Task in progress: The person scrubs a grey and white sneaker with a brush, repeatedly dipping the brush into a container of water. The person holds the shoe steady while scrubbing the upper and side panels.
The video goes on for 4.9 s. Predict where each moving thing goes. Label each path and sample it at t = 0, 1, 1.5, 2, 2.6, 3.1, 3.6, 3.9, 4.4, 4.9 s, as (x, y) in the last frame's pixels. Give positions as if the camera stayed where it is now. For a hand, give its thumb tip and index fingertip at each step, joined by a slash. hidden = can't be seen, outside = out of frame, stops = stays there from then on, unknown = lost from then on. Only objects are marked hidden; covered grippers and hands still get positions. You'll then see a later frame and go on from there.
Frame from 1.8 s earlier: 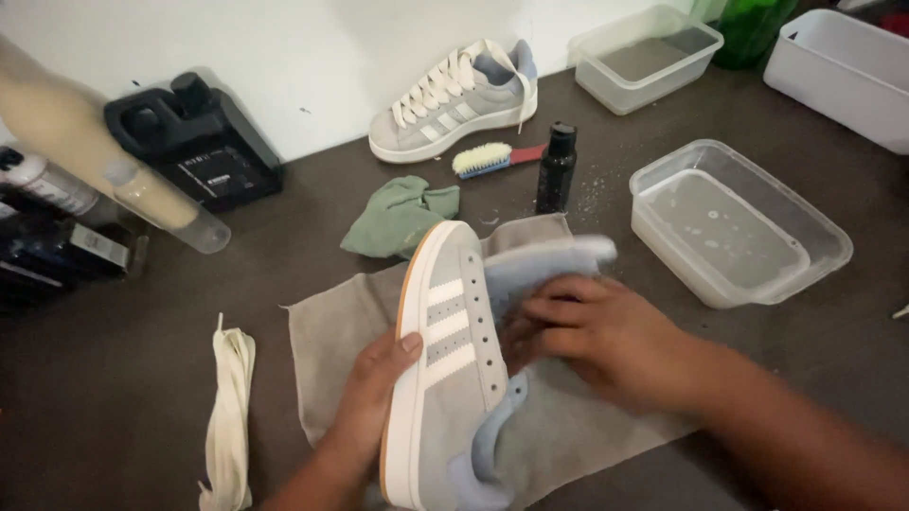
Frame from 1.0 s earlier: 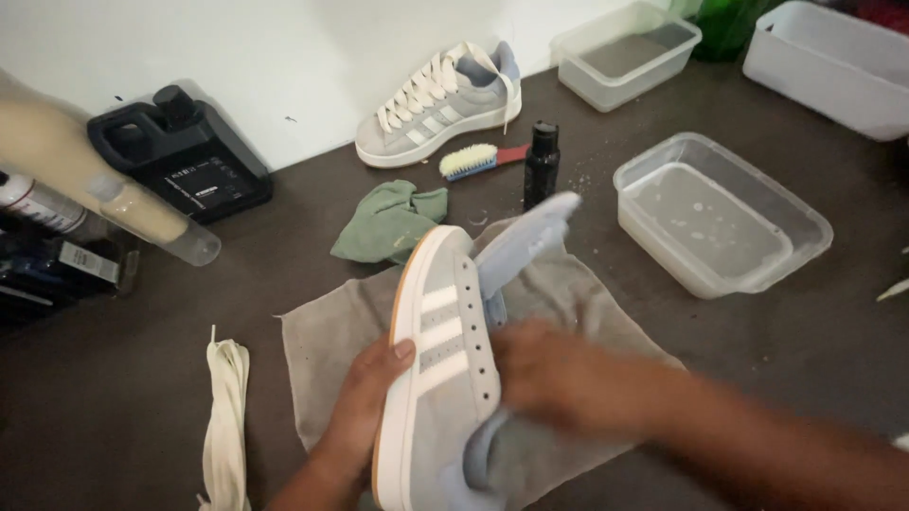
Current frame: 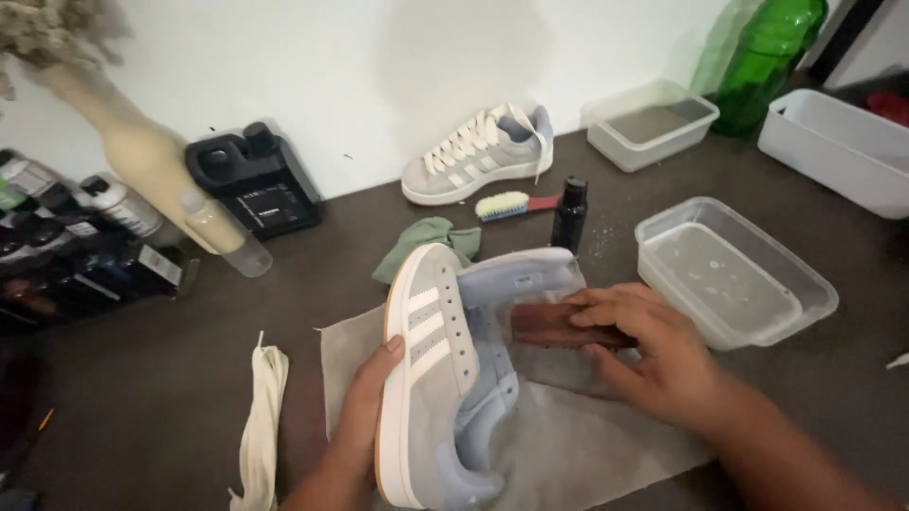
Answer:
unlaced grey and white sneaker: (438, 376) (315, 377) (350, 374) (380, 407) (410, 413) (400, 407) (403, 407) (412, 408) (371, 387) (364, 381)
green cloth: (423, 241) (423, 241) (496, 234) (422, 324) (450, 318) (473, 314) (462, 404) (453, 476) (504, 261) (437, 271)
left hand: (400, 342)/(438, 342) (271, 430)/(335, 406) (302, 389)/(354, 378) (344, 362)/(393, 365) (379, 374)/(405, 357) (363, 366)/(402, 362) (371, 370)/(401, 365) (377, 371)/(400, 365) (322, 365)/(368, 347) (306, 370)/(344, 342)
right hand: (589, 348)/(577, 321) (427, 298)/(420, 227) (508, 260)/(510, 213) (430, 355)/(421, 346) (465, 428)/(434, 390) (509, 349)/(495, 282) (459, 412)/(444, 383) (503, 480)/(462, 466) (525, 221)/(527, 216) (463, 257)/(479, 246)

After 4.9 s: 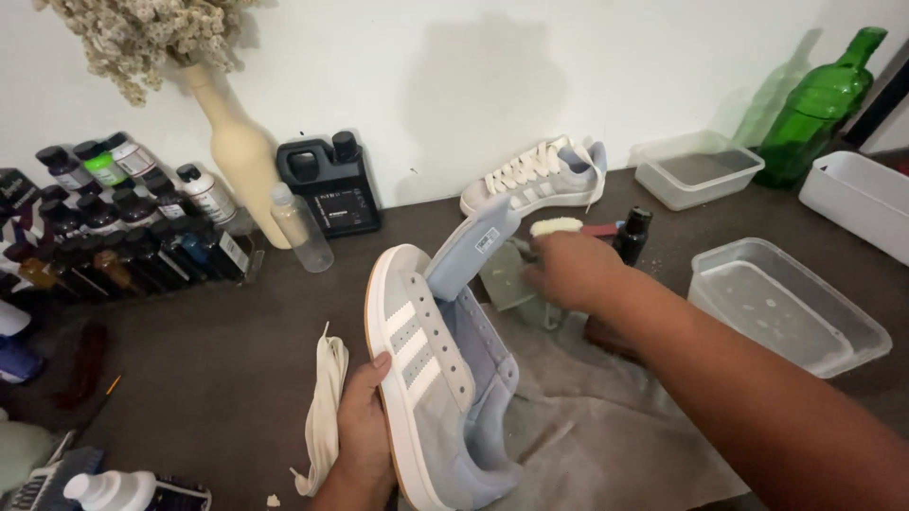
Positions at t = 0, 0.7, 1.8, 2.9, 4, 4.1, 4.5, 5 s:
unlaced grey and white sneaker: (433, 376) (440, 378) (453, 396) (474, 395) (470, 390) stops
brown wooden shoe brush: (622, 341) (640, 342) (539, 423) (584, 362) (553, 368) (538, 411) (543, 407) (593, 330)
left hand: (384, 359)/(414, 338) (395, 368)/(420, 347) (424, 341)/(458, 346) (442, 350)/(474, 349) (441, 357)/(465, 361) (443, 360)/(462, 364) (442, 362)/(465, 361) (436, 358)/(464, 356)
right hand: (530, 270)/(543, 262) (643, 367)/(641, 318) (569, 447)/(523, 427) (611, 381)/(577, 346) (572, 395)/(543, 387) (545, 419)/(527, 437) (545, 416)/(527, 416) (609, 372)/(589, 325)

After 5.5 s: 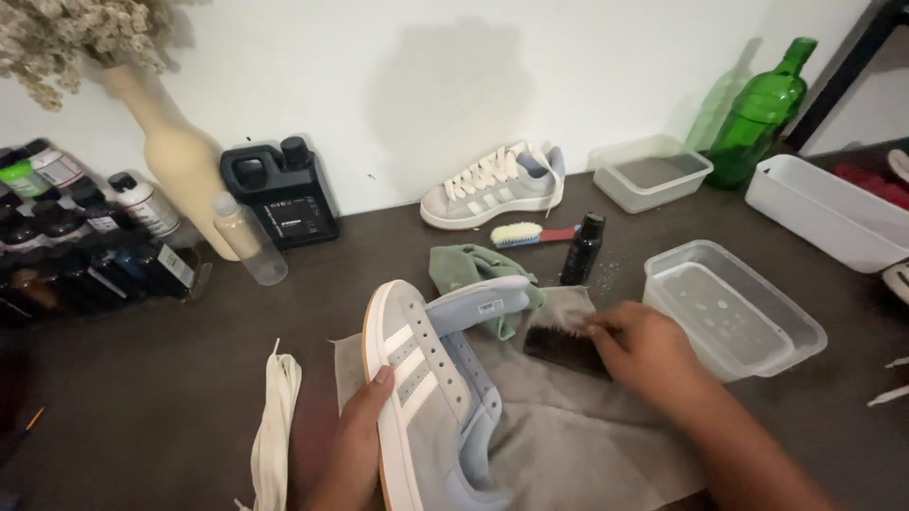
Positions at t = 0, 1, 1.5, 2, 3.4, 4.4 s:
small black bottle: (582, 250) (585, 291) (593, 284) (598, 277) (596, 261) (583, 245)
right hand: (597, 330)/(587, 318) (604, 314)/(571, 275) (607, 307)/(574, 276) (607, 301)/(577, 271) (580, 280)/(576, 243) (576, 317)/(595, 301)

